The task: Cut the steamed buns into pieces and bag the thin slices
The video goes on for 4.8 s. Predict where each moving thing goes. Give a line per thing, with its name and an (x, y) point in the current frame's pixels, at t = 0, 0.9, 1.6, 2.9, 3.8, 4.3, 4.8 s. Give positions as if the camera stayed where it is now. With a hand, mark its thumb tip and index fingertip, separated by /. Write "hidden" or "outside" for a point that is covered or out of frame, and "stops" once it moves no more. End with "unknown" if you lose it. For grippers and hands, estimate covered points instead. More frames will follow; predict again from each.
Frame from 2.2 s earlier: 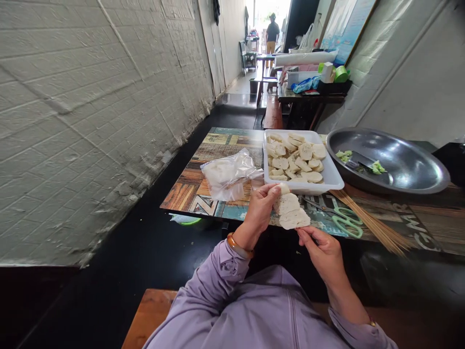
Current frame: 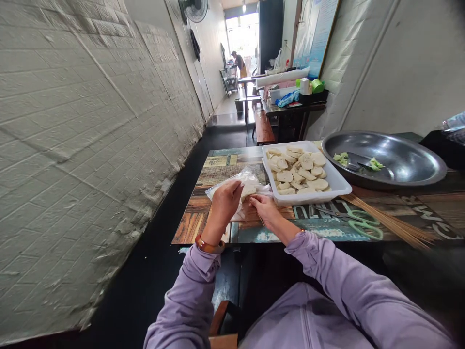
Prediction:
bamboo skewer: hidden hidden hidden hidden (419, 230) (423, 232) (429, 234)
left hand: (242, 185)/(241, 194) (247, 190)/(247, 194) (315, 209)/(314, 205) (366, 223)/(368, 211) (408, 233)/(401, 211) (407, 232)/(398, 210) (403, 217)/(392, 207)
right hand: (246, 197)/(248, 200) (256, 195)/(256, 194) (326, 216)/(317, 210) (397, 206)/(391, 208) (431, 236)/(426, 234) unknown

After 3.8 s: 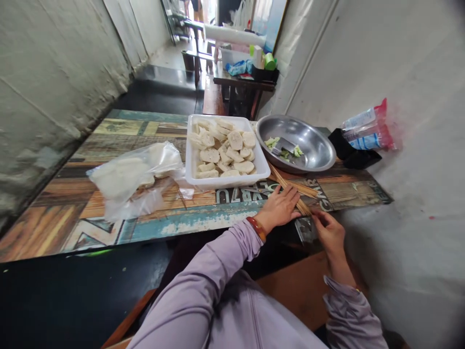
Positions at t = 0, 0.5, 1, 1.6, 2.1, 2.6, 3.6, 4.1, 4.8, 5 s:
bamboo skewer: (308, 210) (308, 213) (308, 218) (293, 249) (267, 244) (270, 242) (269, 246) (267, 247) (268, 246) (264, 260)
steamed bun slice: hidden hidden hidden hidden hidden hidden (223, 153) (216, 154) (219, 151) (210, 152)
left hand: (300, 214)/(300, 196) (299, 214)/(298, 196) (291, 208)/(289, 196) (230, 206)/(234, 210) (241, 167)/(241, 169) (251, 171)/(251, 163) (221, 138)/(223, 139) (219, 155)/(215, 143) (221, 154)/(221, 142) (218, 154)/(215, 146)

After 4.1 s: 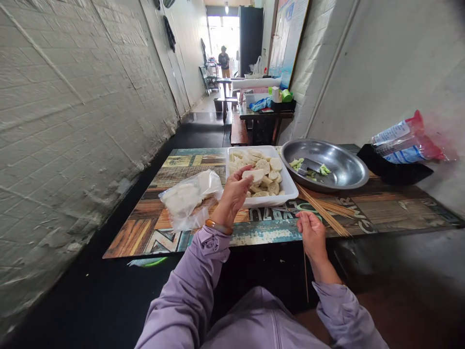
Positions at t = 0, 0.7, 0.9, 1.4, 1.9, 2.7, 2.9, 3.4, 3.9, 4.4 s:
bamboo skewer: (305, 264) (306, 262) (304, 275) (291, 273) (256, 189) (256, 184) (256, 183) (258, 186) (272, 213) (275, 227)
steamed bun slice: (254, 175) (255, 173) (249, 174) (250, 169) (248, 171) (248, 168) (248, 167) (249, 167) (257, 174) (257, 183)
left hand: (257, 176)/(252, 167) (257, 176)/(256, 166) (256, 176)/(252, 170) (254, 170)/(247, 164) (247, 167)/(247, 165) (246, 164)/(248, 163) (246, 164)/(247, 163) (248, 165)/(248, 163) (250, 171)/(253, 166) (257, 179)/(261, 176)
right hand: (302, 213)/(296, 217) (301, 211)/(295, 216) (293, 217)/(287, 221) (270, 229)/(265, 236) (257, 191)/(250, 182) (257, 187)/(250, 179) (257, 187)/(250, 179) (257, 186)/(251, 178) (264, 196)/(257, 190) (267, 205)/(261, 202)

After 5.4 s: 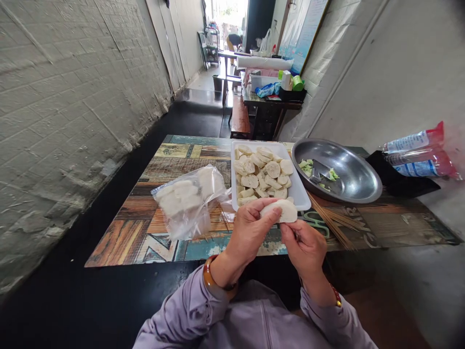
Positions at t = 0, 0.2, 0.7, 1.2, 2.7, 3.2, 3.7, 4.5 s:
bamboo skewer: (294, 260) (294, 261) (280, 233) (286, 235) (295, 243) (292, 242) stops
steamed bun slice: hidden hidden hidden hidden (281, 179) (276, 183) (269, 179) (276, 180)
left hand: (284, 208)/(285, 203) (283, 208)/(284, 203) (275, 202)/(277, 199) (287, 208)/(287, 208) (282, 180)/(275, 176) (274, 183)/(270, 177) (268, 179)/(272, 177) (279, 179)/(270, 175)
right hand: (284, 224)/(280, 229) (282, 223)/(279, 227) (281, 234)/(274, 232) (286, 232)/(278, 231) (289, 221)/(280, 219) stops

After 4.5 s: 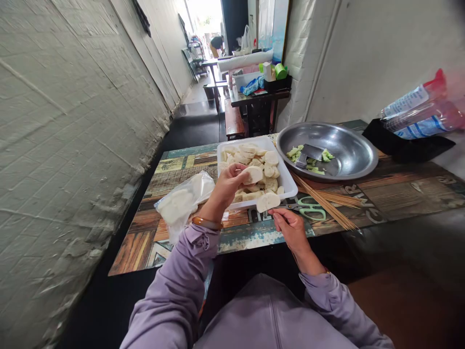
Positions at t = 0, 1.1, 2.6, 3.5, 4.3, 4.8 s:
bamboo skewer: (280, 230) (270, 218) (271, 224) (273, 231) (264, 230) (273, 232)
steamed bun slice: (268, 202) (260, 200) (266, 211) (269, 219) (259, 217) (267, 220)
steamed bun slice: (252, 174) (248, 180) (254, 193) (257, 202) (245, 200) (256, 202)
left hand: (252, 173)/(247, 171) (249, 179)/(248, 174) (250, 188)/(259, 182) (254, 201)/(263, 193) (243, 198)/(250, 191) (255, 197)/(261, 192)
right hand: (273, 214)/(268, 213) (266, 213)/(261, 211) (271, 221)/(265, 223) (269, 224)/(268, 230) (267, 235)/(260, 235) (271, 228)/(267, 231)

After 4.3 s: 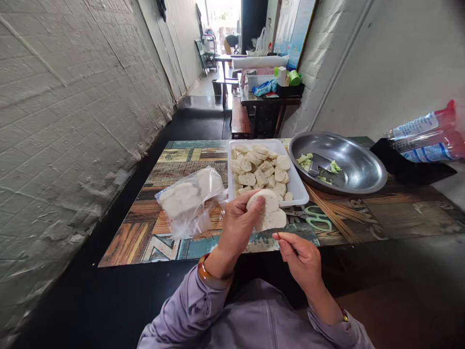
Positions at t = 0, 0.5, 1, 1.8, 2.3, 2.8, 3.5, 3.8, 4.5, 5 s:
bamboo skewer: (278, 235) (286, 238) (297, 221) (299, 224) (286, 224) (283, 220) (282, 219) (283, 218) (280, 214) (282, 220)
steamed bun slice: (272, 220) (281, 224) (293, 207) (294, 208) (280, 212) (277, 209) (277, 209) (278, 207) (275, 203) (277, 209)
steamed bun slice: (264, 202) (276, 204) (289, 192) (290, 194) (274, 196) (271, 194) (271, 195) (271, 193) (271, 190) (272, 195)
left hand: (265, 199)/(269, 193) (277, 200)/(280, 195) (264, 185)/(266, 186) (272, 175)/(265, 175) (263, 174)/(258, 170) (263, 173)/(260, 168) (265, 172)/(261, 167) (267, 174)/(263, 168) (269, 177)/(267, 173) (270, 175)/(271, 170)
right hand: (281, 240)/(272, 239) (285, 233)/(279, 236) (297, 218)/(290, 217) (298, 219)/(291, 218) (286, 222)/(280, 222) (282, 219)/(277, 219) (282, 218)/(276, 218) (283, 216)/(276, 216) (280, 214)/(274, 215) (282, 219)/(276, 220)

